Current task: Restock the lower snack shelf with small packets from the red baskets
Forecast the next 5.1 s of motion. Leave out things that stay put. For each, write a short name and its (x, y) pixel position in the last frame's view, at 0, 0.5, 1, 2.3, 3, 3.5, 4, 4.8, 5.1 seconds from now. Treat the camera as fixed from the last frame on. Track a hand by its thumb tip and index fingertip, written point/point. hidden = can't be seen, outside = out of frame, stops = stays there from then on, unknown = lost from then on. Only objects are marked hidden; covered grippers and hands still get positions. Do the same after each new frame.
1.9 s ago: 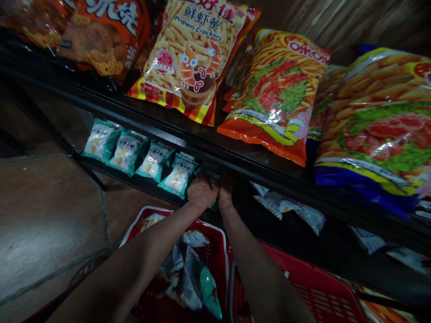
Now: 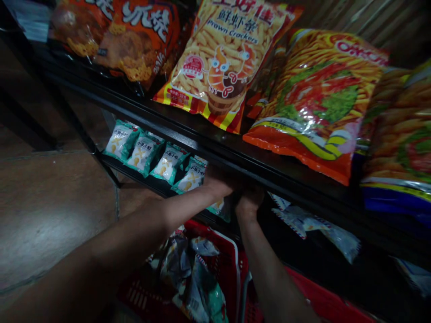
small teal snack packet: (191, 178) (201, 171) (201, 175) (187, 178) (192, 179) stops
small teal snack packet: (169, 164) (169, 164) (169, 164) (171, 156) (176, 159) (177, 159) (176, 160) (177, 157) (167, 163)

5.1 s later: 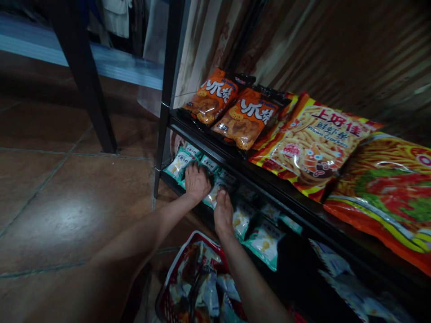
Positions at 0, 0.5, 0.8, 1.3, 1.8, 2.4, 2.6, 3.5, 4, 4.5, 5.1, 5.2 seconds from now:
small teal snack packet: (264, 242) (264, 242) (264, 242) (264, 242) (264, 242) (264, 242) (264, 242) (264, 242) (264, 242) (269, 236) stops
left hand: (207, 176)/(204, 166) (236, 228)/(243, 224) (254, 263)/(260, 249) (241, 237)/(240, 220) (238, 237)/(238, 221) (238, 231)/(239, 221) (238, 231)/(239, 222) (267, 272)/(271, 258) (269, 278)/(267, 253) (265, 266)/(268, 248) (264, 261)/(266, 243) (264, 261)/(266, 244)
right hand: (223, 191)/(219, 187) (249, 256)/(237, 241) unknown

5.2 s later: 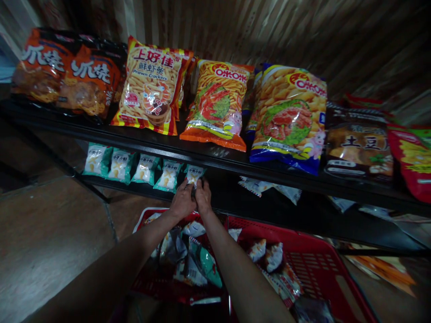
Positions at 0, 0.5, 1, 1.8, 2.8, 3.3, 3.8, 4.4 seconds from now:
small teal snack packet: (208, 265) (208, 265) (208, 265) (208, 265) (208, 265) (208, 265) (196, 255) (204, 252)
left hand: (191, 197)/(193, 184) (186, 193)/(190, 182) (181, 195)/(186, 182) (183, 194)/(189, 184) (194, 262)/(199, 253) unknown

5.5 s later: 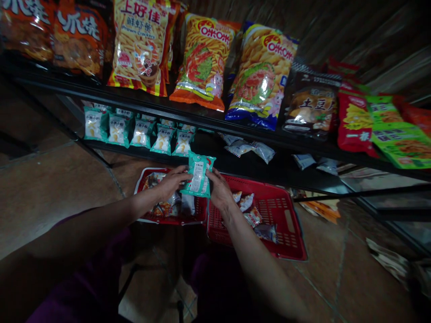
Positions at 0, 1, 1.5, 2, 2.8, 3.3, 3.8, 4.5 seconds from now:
small teal snack packet: (199, 175) (192, 172) (190, 174) (188, 171) (180, 176) (182, 175) (192, 170) (191, 165)
left hand: (194, 177)/(196, 170) (185, 158)/(186, 159) (182, 153)/(185, 156) (181, 155)/(180, 155) (177, 153)/(176, 155) (177, 153)/(175, 155) (179, 160)/(179, 159) (191, 165)/(194, 168)
right hand: (205, 171)/(207, 167) (194, 187)/(202, 189) (192, 190)/(197, 193) (199, 184)/(202, 185) (200, 183)/(202, 184) (201, 184)/(203, 188) (210, 178)/(210, 182) (191, 191)/(185, 188)

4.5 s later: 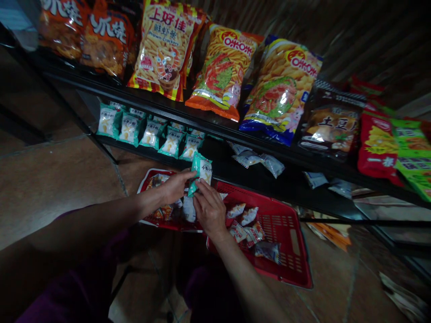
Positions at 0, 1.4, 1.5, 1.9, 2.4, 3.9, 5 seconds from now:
small teal snack packet: (201, 173) (201, 198) (202, 199) (204, 203) (202, 193) (197, 176) (197, 177)
left hand: (199, 172)/(201, 175) (204, 202)/(207, 194) (204, 203)/(207, 195) (204, 211)/(209, 195) (201, 197)/(205, 187) (195, 179)/(200, 172) (199, 185)/(197, 166)
right hand: (196, 198)/(190, 195) (214, 183)/(213, 182) (215, 182)/(214, 183) (216, 181)/(215, 183) (221, 180)/(220, 180) (203, 189)/(208, 191) (205, 196)/(205, 177)

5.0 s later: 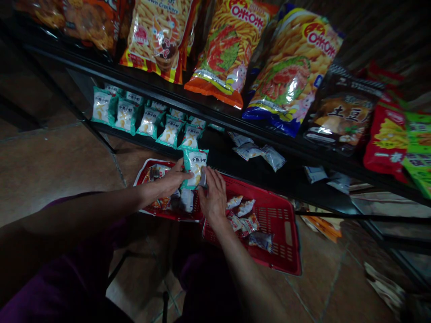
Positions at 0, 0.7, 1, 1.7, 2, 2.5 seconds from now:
small teal snack packet: (195, 168) (203, 168) (205, 166) (206, 168) (207, 168) (200, 166)
left hand: (197, 176)/(196, 157) (194, 171)/(200, 161) stops
right hand: (203, 187)/(203, 168) (204, 177)/(202, 171) (201, 179)/(204, 170) (204, 178)/(207, 172) (204, 178)/(207, 170) (212, 174)/(203, 168)

